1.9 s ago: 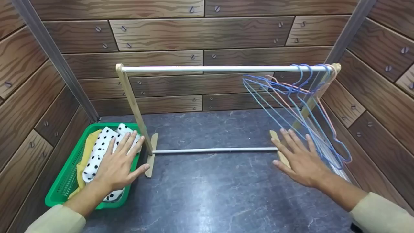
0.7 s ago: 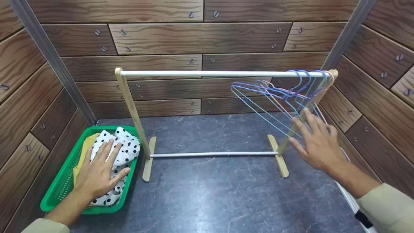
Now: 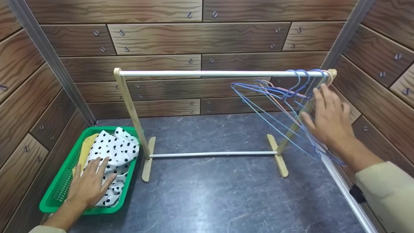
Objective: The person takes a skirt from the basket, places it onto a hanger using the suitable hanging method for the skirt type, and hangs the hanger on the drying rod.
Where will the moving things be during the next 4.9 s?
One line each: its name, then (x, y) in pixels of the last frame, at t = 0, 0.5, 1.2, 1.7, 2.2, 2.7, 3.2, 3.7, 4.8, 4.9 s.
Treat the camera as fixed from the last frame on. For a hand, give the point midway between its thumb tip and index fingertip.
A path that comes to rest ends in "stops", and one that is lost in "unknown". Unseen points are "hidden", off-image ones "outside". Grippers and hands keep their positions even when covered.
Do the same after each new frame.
left hand: (121, 168) (122, 175) (112, 173) (121, 166) (121, 167) (106, 161) (107, 159) (109, 160) (111, 149) (113, 148)
right hand: (312, 105) (308, 90) (307, 88) (307, 88) (307, 86) (306, 88) (305, 85) (304, 82) stops

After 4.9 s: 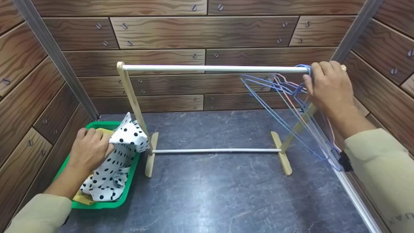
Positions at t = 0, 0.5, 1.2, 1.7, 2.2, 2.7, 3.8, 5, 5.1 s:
white skirt with black polka dots: (116, 161) (121, 157) (131, 150) (135, 152) (143, 155) (190, 158) (191, 175) (197, 174) (197, 174)
left hand: (115, 144) (126, 138) (140, 134) (153, 132) (167, 128) (180, 129) (192, 130) (188, 147) (188, 149)

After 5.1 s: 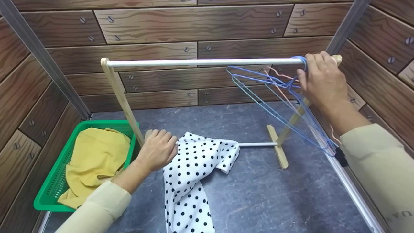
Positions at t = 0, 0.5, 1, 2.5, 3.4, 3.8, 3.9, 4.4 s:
white skirt with black polka dots: (191, 172) (192, 172) (192, 171) (192, 175) (193, 175) (194, 174) (195, 174) (199, 175)
left hand: (181, 146) (180, 157) (190, 177) (188, 190) (187, 187) (189, 180) (189, 178) (192, 169)
right hand: (307, 69) (307, 69) (308, 68) (305, 80) (249, 147) (247, 159) (248, 161) (238, 176)

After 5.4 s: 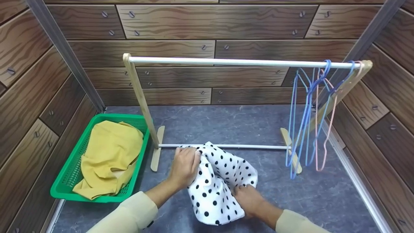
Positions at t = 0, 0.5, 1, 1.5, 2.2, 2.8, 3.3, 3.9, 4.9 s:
white skirt with black polka dots: (219, 183) (205, 177) (194, 173) (196, 179) (204, 188) (206, 189) (211, 191) (213, 192) (217, 203)
left hand: (203, 158) (189, 157) (180, 157) (186, 168) (185, 164) (198, 161) (206, 164) (213, 168) (226, 175)
right hand: (242, 203) (251, 189) (262, 181) (278, 184) (283, 197) (277, 203) (276, 200) (276, 196) (238, 169)

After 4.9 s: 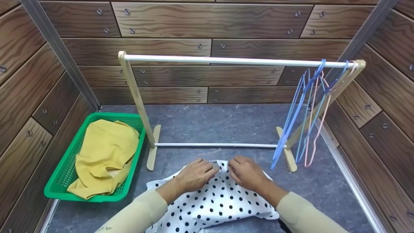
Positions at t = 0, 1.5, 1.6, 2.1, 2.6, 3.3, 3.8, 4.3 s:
white skirt with black polka dots: (213, 202) (217, 204) (218, 204) (218, 206) (220, 206) (220, 203) (219, 200) (221, 197)
left hand: (222, 174) (222, 166) (222, 166) (224, 170) (224, 168) (221, 165) (218, 165) (209, 161)
right hand: (234, 168) (232, 164) (234, 164) (230, 164) (236, 161) (236, 161) (235, 163) (241, 161)

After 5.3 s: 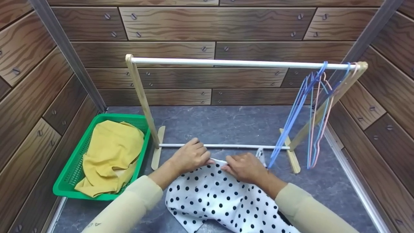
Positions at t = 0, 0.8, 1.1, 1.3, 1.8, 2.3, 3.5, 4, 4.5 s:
white skirt with black polka dots: (223, 197) (227, 194) (227, 194) (229, 195) (233, 193) (241, 188) (226, 155) (215, 136) (203, 123)
left hand: (216, 161) (216, 155) (219, 158) (215, 159) (218, 159) (207, 157) (177, 128) (161, 93) (155, 75)
right hand: (233, 167) (233, 160) (230, 156) (232, 155) (232, 149) (243, 140) (278, 107) (292, 89) (291, 96)

